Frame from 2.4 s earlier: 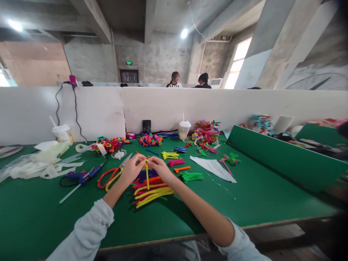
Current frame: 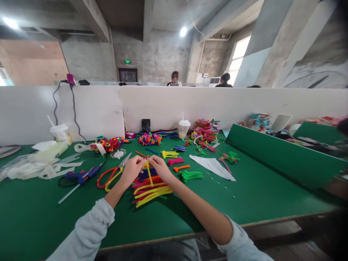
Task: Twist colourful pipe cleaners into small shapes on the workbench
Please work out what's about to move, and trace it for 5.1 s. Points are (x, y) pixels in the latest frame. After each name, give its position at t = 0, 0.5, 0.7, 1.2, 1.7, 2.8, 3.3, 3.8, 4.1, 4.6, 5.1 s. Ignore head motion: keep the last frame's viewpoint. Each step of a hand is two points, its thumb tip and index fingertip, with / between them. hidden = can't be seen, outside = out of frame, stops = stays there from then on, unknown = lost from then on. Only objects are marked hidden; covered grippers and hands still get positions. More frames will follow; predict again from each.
yellow pipe cleaner: (149, 171) (144, 160) (143, 159) (156, 151) (171, 149) (169, 152) stops
left hand: (146, 159)/(144, 164) (141, 157)/(140, 162) (139, 155)/(138, 160) (138, 156)/(138, 158) (139, 158)/(139, 162) (140, 166)/(140, 169) (140, 162)/(141, 165) (139, 156)/(138, 157) (140, 157)/(140, 158) (145, 161)/(144, 164) (144, 161)/(146, 163)
right hand: (148, 159)/(150, 164) (145, 164)/(148, 168) (147, 163)/(149, 168) (165, 150)/(164, 153) (179, 149)/(177, 152) (148, 165)/(146, 167) (148, 159)/(146, 161) (144, 162)/(146, 165) (145, 160)/(146, 163) (145, 162)/(147, 166) (147, 163)/(145, 164)

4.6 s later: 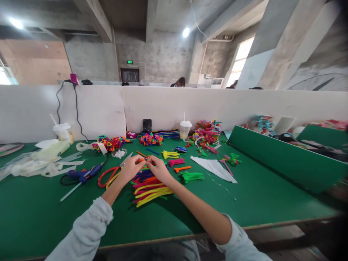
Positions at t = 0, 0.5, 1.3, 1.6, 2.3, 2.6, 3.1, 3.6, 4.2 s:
orange pipe cleaner: (146, 163) (150, 167) (151, 169) (147, 162) (151, 170) (146, 160) (149, 170) (148, 173) (146, 173)

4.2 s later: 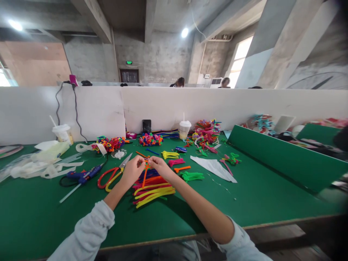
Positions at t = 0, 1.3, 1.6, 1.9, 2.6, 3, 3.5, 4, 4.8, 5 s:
orange pipe cleaner: (145, 173) (151, 172) (152, 171) (150, 173) (148, 173) (148, 166) (145, 161) (151, 152) (181, 168) (180, 168)
left hand: (144, 162)/(144, 163) (145, 162)/(147, 162) (145, 163)/(148, 165) (145, 163)/(148, 164) (145, 161)/(146, 158) (142, 157)/(141, 156) (141, 156)/(138, 154) (139, 156)/(138, 155) stops
right hand: (148, 160)/(150, 165) (149, 161)/(150, 164) (149, 161)/(149, 164) (150, 162)/(151, 165) (149, 162)/(149, 165) (148, 160)/(149, 165) (148, 164)/(149, 170) (159, 154)/(157, 156) (184, 165)/(186, 168) (184, 166)/(186, 169)

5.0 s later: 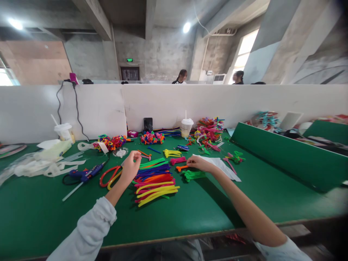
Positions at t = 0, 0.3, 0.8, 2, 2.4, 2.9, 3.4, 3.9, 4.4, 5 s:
dark blue-purple pipe cleaner: hidden hidden hidden (146, 160) (144, 158) (146, 159) (145, 159) (146, 160) (146, 161) (149, 167)
left hand: (140, 157)/(141, 155) (140, 159)/(142, 156) (148, 172)/(148, 171) (142, 163)/(143, 165) (141, 158)/(141, 160) (141, 156)/(140, 158) (144, 159)/(145, 161) (147, 160)/(147, 161) (147, 160)/(147, 162) (147, 161)/(148, 163)
right hand: (187, 164)/(188, 167) (187, 161)/(187, 162) (155, 160)/(152, 164) (150, 161)/(149, 165) (148, 160)/(148, 165) (148, 161)/(147, 164) (147, 161)/(148, 162) (146, 162)/(149, 165) (146, 163)/(147, 165) (148, 163)/(146, 167)

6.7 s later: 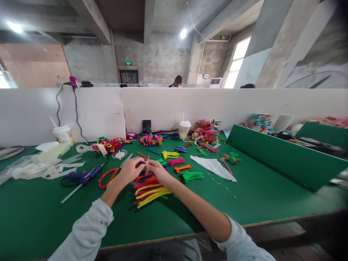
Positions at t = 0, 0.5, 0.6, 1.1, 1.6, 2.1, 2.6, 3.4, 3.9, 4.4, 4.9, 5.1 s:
dark blue-purple pipe cleaner: (144, 164) (151, 169) (151, 169) (151, 170) (148, 167) (144, 163) (145, 164) (144, 163) (145, 162) stops
left hand: (145, 165)/(147, 164) (145, 164)/(148, 163) (146, 165)/(148, 164) (145, 163)/(147, 163) (144, 163)/(146, 164) (143, 163)/(144, 167) (144, 163)/(144, 167) (145, 163)/(147, 164) (143, 161)/(142, 160) (145, 161)/(145, 161) stops

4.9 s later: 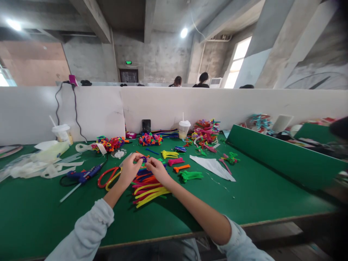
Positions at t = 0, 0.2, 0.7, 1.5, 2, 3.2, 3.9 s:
dark blue-purple pipe cleaner: (145, 159) (146, 160) (146, 162) (148, 170) (150, 170) (148, 171) (143, 160)

